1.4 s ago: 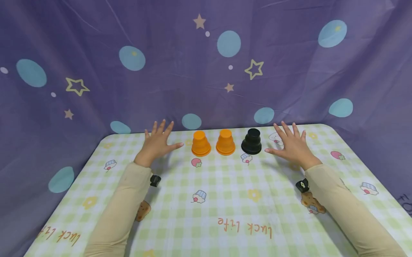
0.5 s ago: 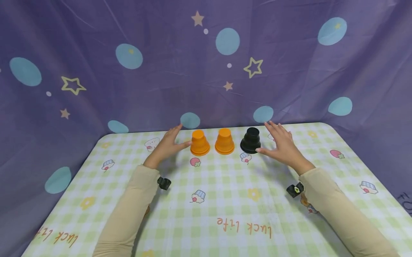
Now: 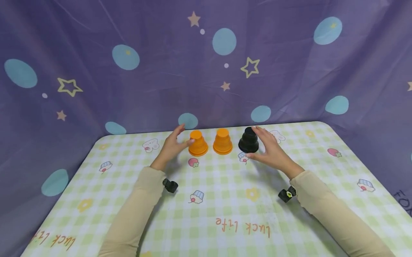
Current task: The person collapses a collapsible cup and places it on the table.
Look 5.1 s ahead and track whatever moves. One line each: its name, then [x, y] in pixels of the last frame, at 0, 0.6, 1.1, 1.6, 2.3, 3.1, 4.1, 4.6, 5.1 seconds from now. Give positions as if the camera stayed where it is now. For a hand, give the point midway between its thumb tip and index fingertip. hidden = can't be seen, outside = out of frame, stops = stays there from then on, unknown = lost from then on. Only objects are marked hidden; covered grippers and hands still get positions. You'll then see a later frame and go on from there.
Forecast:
orange collapsible cup: [198, 143] [198, 143] [197, 143] [198, 144] [207, 143] [220, 150] [222, 154] [226, 150] [226, 152]
left hand: [185, 132] [190, 134] [193, 135] [194, 139] [201, 137] [214, 147] [216, 150] [217, 149] [214, 146]
right hand: [245, 142] [237, 148] unknown

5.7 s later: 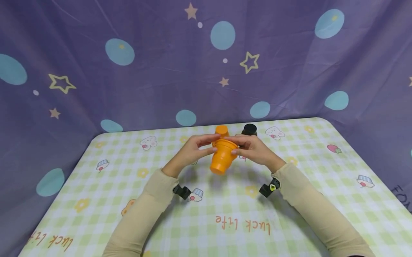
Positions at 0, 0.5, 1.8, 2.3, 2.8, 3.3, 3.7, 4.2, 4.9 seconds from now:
orange collapsible cup: [223, 155] [223, 156] [220, 153] [221, 152] [221, 150] [223, 142] [225, 141] [222, 140] [221, 150]
left hand: [214, 143] [215, 146] [212, 144] [213, 142] [210, 139] [211, 137] [214, 136] [212, 134] [213, 139]
right hand: [223, 146] [222, 145] [217, 146] [219, 144] [220, 139] [225, 133] [227, 132] [225, 132] [220, 138]

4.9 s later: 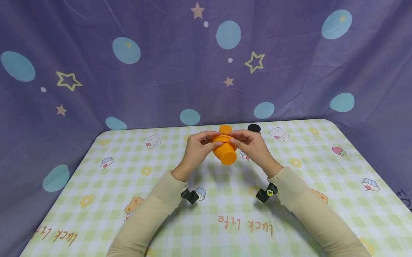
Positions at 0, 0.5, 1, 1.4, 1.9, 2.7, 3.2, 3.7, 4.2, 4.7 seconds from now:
left hand: [217, 138] [217, 139] [214, 135] [214, 136] [214, 136] [215, 139] [214, 139] [209, 134] [212, 133] [213, 135]
right hand: [224, 138] [220, 143] [225, 140] [227, 138] [226, 138] [221, 141] [217, 143] [225, 136] stops

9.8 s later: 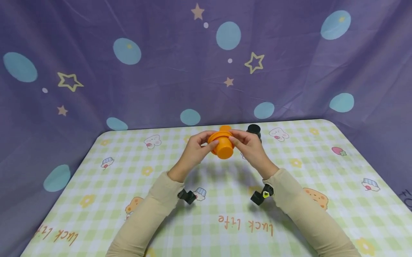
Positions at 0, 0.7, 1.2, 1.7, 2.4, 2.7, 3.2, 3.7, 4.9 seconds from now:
right hand: [223, 135] [219, 141] [218, 142] [218, 143] [219, 142] [220, 141] [225, 136] [226, 134] [219, 144]

